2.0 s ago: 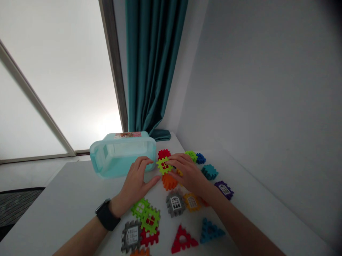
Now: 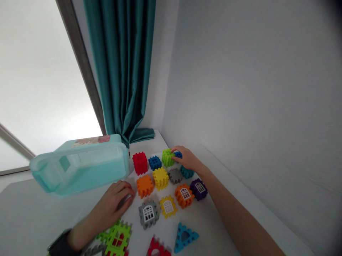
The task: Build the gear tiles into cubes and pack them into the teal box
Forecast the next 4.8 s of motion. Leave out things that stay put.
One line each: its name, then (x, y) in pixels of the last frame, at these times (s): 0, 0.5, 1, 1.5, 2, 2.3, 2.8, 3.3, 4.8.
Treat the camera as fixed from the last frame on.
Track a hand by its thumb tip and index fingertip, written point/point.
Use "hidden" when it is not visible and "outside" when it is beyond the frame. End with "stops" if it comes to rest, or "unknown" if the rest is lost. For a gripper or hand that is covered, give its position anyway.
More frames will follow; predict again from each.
grey gear tile with white window: (95, 252) (95, 252) (95, 252) (95, 252) (95, 252) (95, 252) (95, 252) hidden (101, 217)
red gear tile with cross window: outside outside outside outside outside outside outside outside (95, 239)
lime green gear tile with cross window: (118, 239) (118, 239) (118, 239) (118, 239) (118, 239) (118, 239) (118, 239) (111, 249) (100, 217)
lime green gear tile with cross window: (106, 232) (106, 232) (106, 232) (106, 232) (106, 232) (106, 232) (106, 232) (99, 235) (104, 203)
left hand: (132, 198)/(133, 200) (132, 198)/(133, 200) (132, 198)/(134, 200) (132, 198)/(134, 200) (132, 198)/(133, 200) (130, 200)/(132, 202) (115, 215)/(120, 210) outside (75, 249)/(95, 232)
right hand: (173, 158)/(171, 154) (173, 159)/(170, 154) (171, 158)/(170, 154) (171, 158)/(170, 155) (169, 159)/(166, 156) (162, 164)/(159, 160) (141, 186)/(137, 183) (118, 215)/(114, 209) (109, 237)/(112, 237)

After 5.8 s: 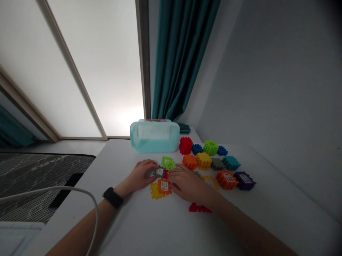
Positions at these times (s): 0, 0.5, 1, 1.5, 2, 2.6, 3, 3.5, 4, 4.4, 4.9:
grey gear tile with white window: (159, 171) (158, 172) (157, 168) (164, 170) (167, 172) (166, 171) (165, 170) (161, 174) (161, 177) (164, 170) (163, 168)
left hand: (154, 179)/(159, 170) (153, 180)/(158, 171) (153, 175)/(156, 167) (160, 176)/(160, 170) (163, 174)/(162, 178) (162, 173)/(159, 176) (161, 170)/(159, 176) (157, 169)/(156, 177) (157, 169)/(157, 175) (160, 180)/(158, 165) (158, 177)/(159, 163)
right hand: (171, 184)/(171, 189) (171, 185)/(170, 189) (170, 184)/(171, 190) (171, 172)/(168, 169) (170, 169)/(167, 167) (170, 171)/(165, 165) (169, 173)/(163, 165) (170, 178)/(164, 173) (169, 181)/(165, 180) (170, 177)/(167, 174) (173, 173)/(168, 172)

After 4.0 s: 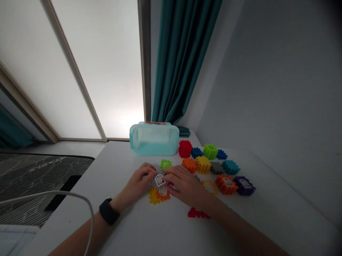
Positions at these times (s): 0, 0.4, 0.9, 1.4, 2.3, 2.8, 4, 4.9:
grey gear tile with white window: (160, 180) (163, 174) (162, 171) (162, 171) (163, 178) (164, 178) (161, 176) (185, 177)
left hand: (156, 172)/(156, 179) (158, 183)/(157, 168) (157, 181)/(158, 166) (157, 181)/(158, 165) (158, 176)/(154, 184) (158, 175)/(154, 184) (158, 185)/(157, 172) (181, 186)/(179, 171)
right hand: (167, 185)/(164, 183) (169, 180)/(166, 178) (172, 177)/(167, 175) (171, 178)/(167, 175) (168, 174)/(167, 176) (168, 173)/(168, 176) (173, 183)/(164, 183) (191, 185)/(187, 178)

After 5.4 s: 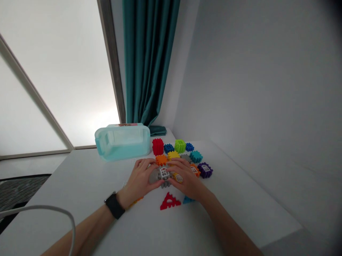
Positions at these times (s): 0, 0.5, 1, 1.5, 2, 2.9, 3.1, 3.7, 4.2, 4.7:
solid yellow gear tile: (131, 205) (131, 205) (131, 205) (131, 205) (131, 205) (131, 205) (131, 205) (131, 205) (126, 200) (119, 196)
orange gear tile with white window: (137, 195) (137, 195) (137, 195) (137, 195) (137, 195) (137, 195) (137, 195) (137, 195) (131, 197) (127, 193)
left hand: (162, 181)/(160, 169) (162, 183)/(160, 172) (157, 181)/(158, 172) (158, 181)/(159, 174) (158, 183)/(159, 175) (158, 181)/(159, 174) (152, 179)/(154, 173) (123, 194)/(122, 188) (125, 212)/(124, 201) (112, 209)/(114, 200)
right hand: (170, 179)/(166, 173) (172, 178)/(167, 175) (172, 178)/(169, 177) (173, 180)/(170, 178) (173, 181)/(171, 179) (172, 177)/(168, 175) (167, 178)/(163, 176) (142, 184)/(135, 179) (131, 188)/(126, 189) (131, 192)/(124, 192)

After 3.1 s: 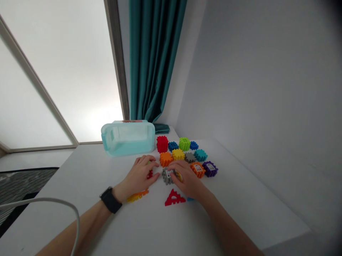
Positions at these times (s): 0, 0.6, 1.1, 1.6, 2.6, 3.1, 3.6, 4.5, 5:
solid yellow gear tile: (133, 198) (133, 198) (130, 195) (124, 192) (121, 182) (123, 183) (129, 181) (124, 179) (130, 181)
orange gear tile with white window: (143, 192) (143, 192) (135, 192) (131, 189) (122, 197) stops
left hand: (157, 174)/(159, 169) (129, 188)/(128, 183) (131, 206)/(130, 195) (118, 202)/(120, 193) (116, 192)/(114, 182) (119, 189)/(117, 182) (124, 193)/(124, 174) (121, 187)/(120, 172) (123, 192)/(121, 184)
right hand: (172, 174)/(168, 172) (148, 179)/(141, 175) (137, 183)/(132, 184) (137, 187)/(130, 186) (134, 186)/(128, 183) (135, 185)/(130, 185) (137, 177)/(136, 171) (135, 185)/(129, 174) (137, 176)/(136, 173)

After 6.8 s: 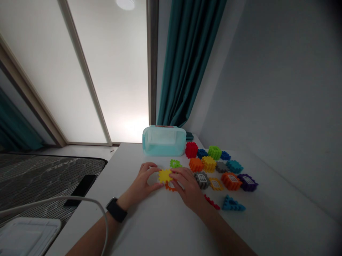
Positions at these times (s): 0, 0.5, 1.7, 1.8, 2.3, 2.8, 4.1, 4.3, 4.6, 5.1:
solid yellow gear tile: (165, 176) (166, 179) (166, 177) (165, 176) (167, 174) (173, 170) (209, 158) stops
left hand: (162, 183)/(162, 173) (164, 177)/(164, 182) (163, 181)/(163, 178) (162, 180)/(161, 176) (163, 183)/(163, 170) (170, 180)/(169, 169) (185, 171)/(187, 168) stops
right hand: (174, 181)/(168, 178) (171, 175)/(169, 175) (174, 180)/(169, 180) (173, 180)/(169, 180) (171, 182)/(170, 175) (177, 178)/(175, 172) (215, 164)/(213, 160) stops

